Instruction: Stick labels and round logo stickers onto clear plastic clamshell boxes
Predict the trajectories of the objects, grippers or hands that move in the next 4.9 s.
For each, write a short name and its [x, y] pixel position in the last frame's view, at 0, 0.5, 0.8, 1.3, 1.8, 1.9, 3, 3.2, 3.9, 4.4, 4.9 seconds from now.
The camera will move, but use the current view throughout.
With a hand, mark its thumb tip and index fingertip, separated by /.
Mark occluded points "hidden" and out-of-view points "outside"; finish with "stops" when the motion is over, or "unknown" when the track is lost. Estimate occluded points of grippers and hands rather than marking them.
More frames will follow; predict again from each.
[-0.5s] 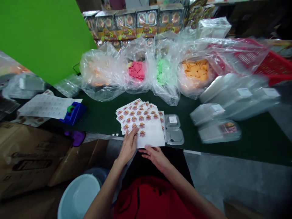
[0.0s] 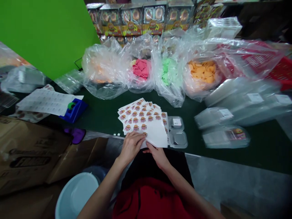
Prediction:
clear plastic clamshell box: [177, 131] [177, 131] [177, 131] [177, 131] [177, 131] [177, 131] [177, 131] [177, 131] [177, 131] [179, 127] [181, 125]
white sheet of burger logo stickers: [151, 131] [151, 131] [151, 130] [151, 130] [146, 126] stops
round burger logo sticker: [144, 135] [143, 134] [142, 134] [141, 133] [152, 136] [157, 140] [190, 134] [188, 135] [186, 137] [184, 135] [191, 131]
left hand: [145, 139]/[147, 138] [145, 138]/[147, 137] [143, 135]/[145, 136] [141, 133]/[142, 134] [147, 143]/[151, 139] [154, 149]/[159, 145] [187, 131]/[184, 124] [186, 132]/[182, 119] [182, 133]/[183, 121] [175, 128]/[172, 121] [168, 132]/[168, 128]
right hand: [146, 142]/[145, 137] [146, 143]/[145, 138] [146, 143]/[145, 137] [146, 142]/[145, 139] [156, 141]/[153, 143] [161, 140]/[161, 142] [200, 143]/[195, 137] [201, 143]/[196, 138] [191, 142]/[185, 135] [182, 140]/[187, 130] [181, 134]/[193, 122]

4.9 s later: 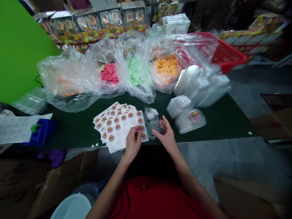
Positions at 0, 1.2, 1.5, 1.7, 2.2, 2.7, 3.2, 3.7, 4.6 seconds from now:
clear plastic clamshell box: [155, 121] [191, 109] stops
white sheet of burger logo stickers: [122, 131] [124, 132] [126, 132] [128, 132] [127, 134] [129, 132] [130, 132] [130, 131] [123, 129]
round burger logo sticker: [162, 125] [197, 116] stops
round burger logo sticker: hidden [110, 141] [112, 142] [114, 143] [113, 145] hidden hidden hidden [116, 140]
left hand: [141, 131]/[141, 127] [108, 143]/[110, 137] [111, 149]/[115, 139] [112, 149]/[115, 142] [112, 146]/[116, 145] [115, 148]/[119, 146] [115, 145]/[119, 143] [116, 146]/[119, 144] [114, 148]/[115, 143]
right hand: [153, 130]/[163, 116] [146, 150]/[145, 147] [114, 157]/[116, 154] [113, 150]/[115, 149] [113, 152]/[115, 161] [115, 150]/[115, 156] [117, 149]/[116, 157] [116, 148]/[117, 154] [119, 145]/[118, 152]

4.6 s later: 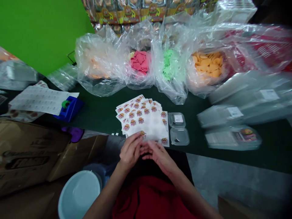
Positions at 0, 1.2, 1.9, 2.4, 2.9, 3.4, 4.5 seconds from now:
clear plastic clamshell box: [178, 128] [178, 128] [178, 128] [179, 124] [212, 125] [240, 122] [241, 122]
white sheet of burger logo stickers: [144, 126] [144, 126] [144, 126] [144, 126] [144, 126] [144, 126] [147, 132]
round burger logo sticker: [142, 135] [188, 133] [185, 134] [181, 132] [224, 138] [245, 134] [248, 133]
left hand: [139, 143]/[143, 139] [191, 130]/[189, 126] [186, 131]/[188, 123] [174, 127]/[171, 119] [171, 130]/[172, 124] [157, 128]/[157, 123] [148, 148]/[149, 134]
right hand: [147, 143]/[142, 149] [208, 147]/[203, 143] [193, 141]/[187, 133] [175, 136]/[189, 123] [210, 137]/[228, 121] [236, 131]/[241, 120] [160, 126]/[158, 130]

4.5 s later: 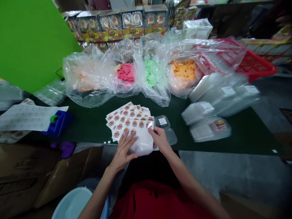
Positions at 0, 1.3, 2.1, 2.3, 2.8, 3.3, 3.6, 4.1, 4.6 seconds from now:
white sheet of burger logo stickers: [138, 136] [134, 140] [134, 139] [137, 138] [132, 133] stops
round burger logo sticker: [150, 125] hidden [144, 127] [134, 121] [145, 123] [148, 126] [157, 126] [171, 136] [171, 136]
left hand: [139, 151]/[138, 137] [144, 132]/[147, 130] [141, 127]/[143, 128] [135, 121]/[136, 122] [143, 130]/[145, 127] [148, 126]/[149, 128] [156, 126]/[156, 128] [173, 132]/[170, 121] [171, 133]/[169, 122]
right hand: [147, 128]/[146, 132] [145, 135]/[144, 137] [145, 132]/[145, 133] [146, 128]/[144, 125] [145, 125]/[145, 126] [161, 136]/[161, 125] [165, 142]/[165, 129] [186, 140]/[184, 134] [179, 141]/[175, 134]

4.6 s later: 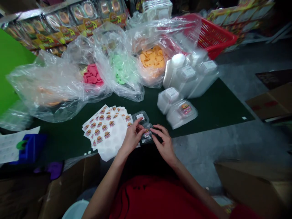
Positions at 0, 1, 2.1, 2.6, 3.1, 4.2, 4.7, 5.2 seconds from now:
clear plastic clamshell box: [144, 125] [156, 118] [178, 103] stops
white sheet of burger logo stickers: [112, 137] [112, 137] [115, 140] [110, 145] [113, 143] [114, 137] [109, 138] [109, 138]
round burger logo sticker: [147, 132] [164, 129] [185, 110] stops
round burger logo sticker: hidden hidden [111, 127] [112, 127] [113, 128] [99, 128] [121, 133] [138, 128]
left hand: [146, 129]/[144, 118] [137, 129]/[137, 126] [113, 142]/[106, 132] [112, 132]/[113, 128] [111, 131]/[113, 129] [95, 127]/[100, 127] [119, 141]/[118, 135] [121, 133]/[123, 135]
right hand: [154, 135]/[149, 130] [153, 131]/[159, 115] [118, 131]/[123, 121] [111, 134]/[110, 132] [114, 135]/[113, 132] [114, 127]/[116, 124] [118, 135]/[121, 136] [139, 136]/[136, 134]

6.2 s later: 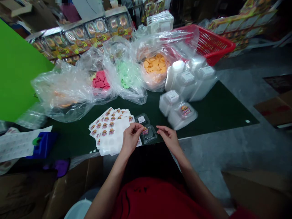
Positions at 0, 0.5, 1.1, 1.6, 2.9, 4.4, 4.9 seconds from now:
clear plastic clamshell box: [146, 128] [146, 128] [146, 128] [146, 127] [178, 103] hidden hidden
stack of stickered clear clamshell boxes: [177, 110] [177, 110] [177, 110] [177, 110] [177, 110] [215, 116] [230, 94]
round burger logo sticker: [145, 131] [148, 133] [147, 135] [149, 133] [184, 109] [225, 122] [243, 93]
left hand: [144, 128]/[143, 127] [147, 130]/[142, 122] [144, 130]/[139, 124] [132, 132]/[132, 131] [134, 133]/[136, 131] [216, 124]/[203, 116] unknown
right hand: [159, 130]/[156, 127] [159, 130]/[155, 128] [150, 138]/[147, 132] [147, 135]/[150, 118] [174, 108]/[176, 101] unknown

